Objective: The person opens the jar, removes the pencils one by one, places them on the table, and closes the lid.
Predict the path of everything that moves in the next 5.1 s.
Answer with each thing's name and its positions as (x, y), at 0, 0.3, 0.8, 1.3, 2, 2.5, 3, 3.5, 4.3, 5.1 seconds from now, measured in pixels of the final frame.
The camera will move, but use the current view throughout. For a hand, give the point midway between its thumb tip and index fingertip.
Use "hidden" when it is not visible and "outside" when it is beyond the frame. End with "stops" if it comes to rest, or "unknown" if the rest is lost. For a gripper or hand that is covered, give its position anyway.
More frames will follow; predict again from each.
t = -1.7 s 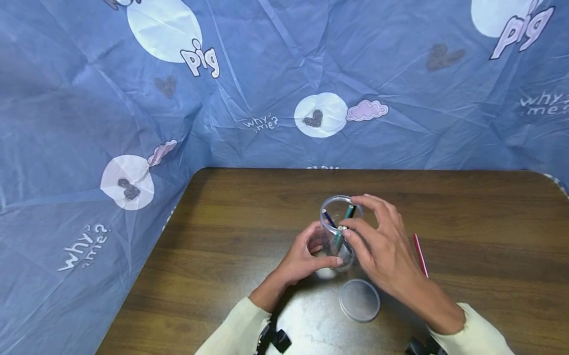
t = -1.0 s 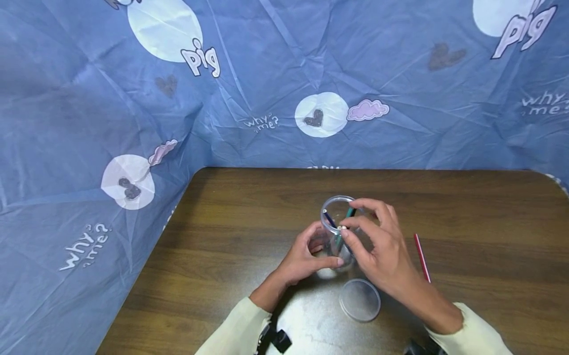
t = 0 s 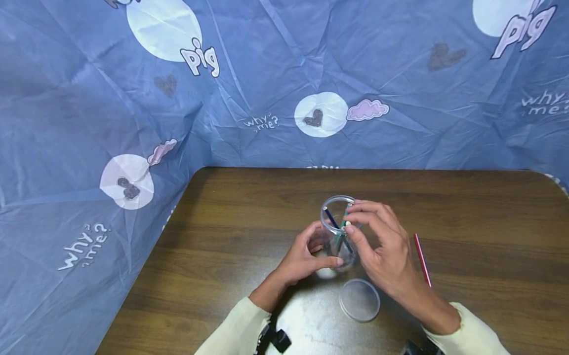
black pencil: (344, 229) (346, 227) (346, 229) (347, 229) (350, 227) (351, 226) (353, 226) (358, 225) (363, 224) (371, 223)
right hand: (339, 220) (341, 217) (345, 217) (348, 219) (358, 222) (360, 222) (362, 221) (368, 220) (379, 219) (392, 222)

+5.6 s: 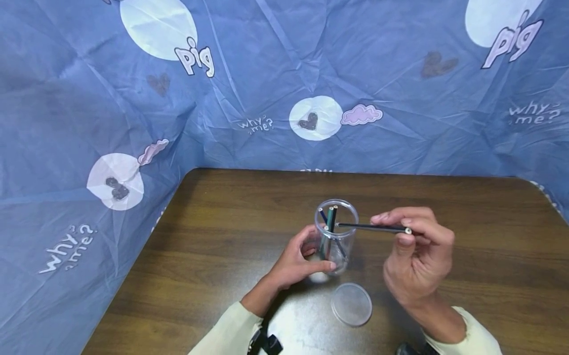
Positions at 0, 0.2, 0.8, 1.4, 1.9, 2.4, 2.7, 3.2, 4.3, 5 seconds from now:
black pencil: (372, 228) (373, 227) (383, 222) (393, 220) (403, 221) (423, 223) (441, 225) (448, 227) (440, 248) (441, 262)
right hand: (395, 229) (397, 229) (416, 223) (435, 214) (449, 209) (483, 210) (502, 212) (497, 208) (458, 209) (445, 216)

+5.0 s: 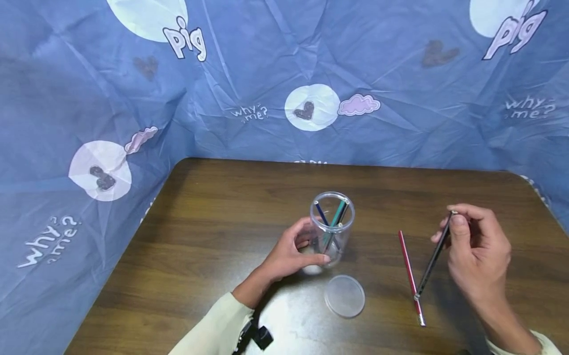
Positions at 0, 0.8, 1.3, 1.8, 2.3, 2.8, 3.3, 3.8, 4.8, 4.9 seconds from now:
black pencil: hidden hidden hidden hidden (443, 274) (440, 274) (438, 275) (433, 280) (429, 281) (428, 281)
right hand: (440, 209) (435, 214) (440, 216) (436, 218) (435, 218) (433, 218) (429, 221) (420, 231) (415, 232) (415, 232)

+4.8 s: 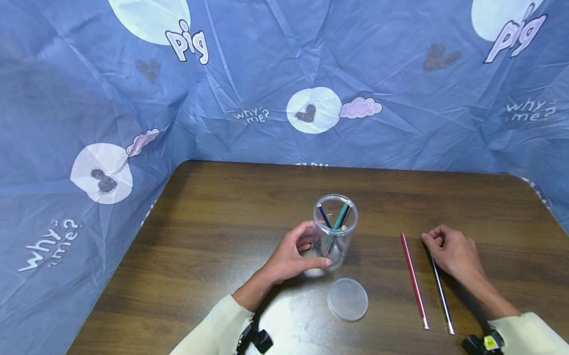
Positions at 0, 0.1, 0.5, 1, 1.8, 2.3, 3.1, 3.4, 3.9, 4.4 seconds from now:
right hand: (417, 234) (417, 235) (417, 236) (417, 235) (428, 219) (415, 214) (396, 221) (392, 223) (374, 225) (359, 227)

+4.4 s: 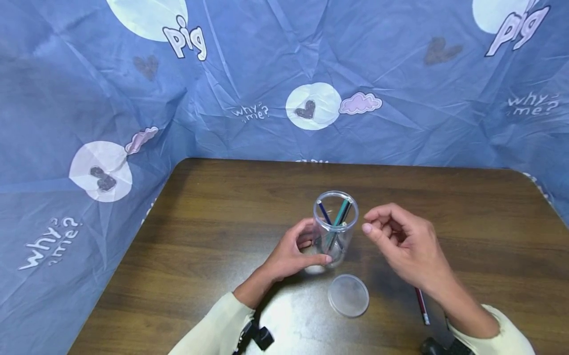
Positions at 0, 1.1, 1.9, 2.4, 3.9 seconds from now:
teal pencil: (333, 240) (333, 240) (333, 240) (334, 240) (340, 230)
right hand: (359, 223) (338, 224) (334, 225) (333, 226) (343, 213)

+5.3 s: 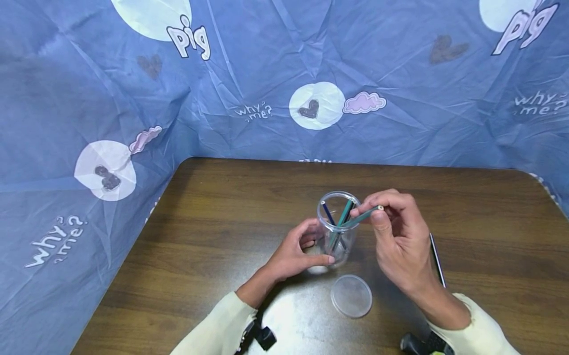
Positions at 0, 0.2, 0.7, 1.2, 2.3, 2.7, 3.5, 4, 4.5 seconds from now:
teal pencil: (356, 222) (356, 220) (364, 216) (376, 214) (431, 216) (436, 217) (440, 227) (436, 235) (440, 242)
right hand: (365, 205) (366, 204) (378, 199) (401, 197) (492, 200) (502, 206) (495, 194) (478, 193) (467, 199)

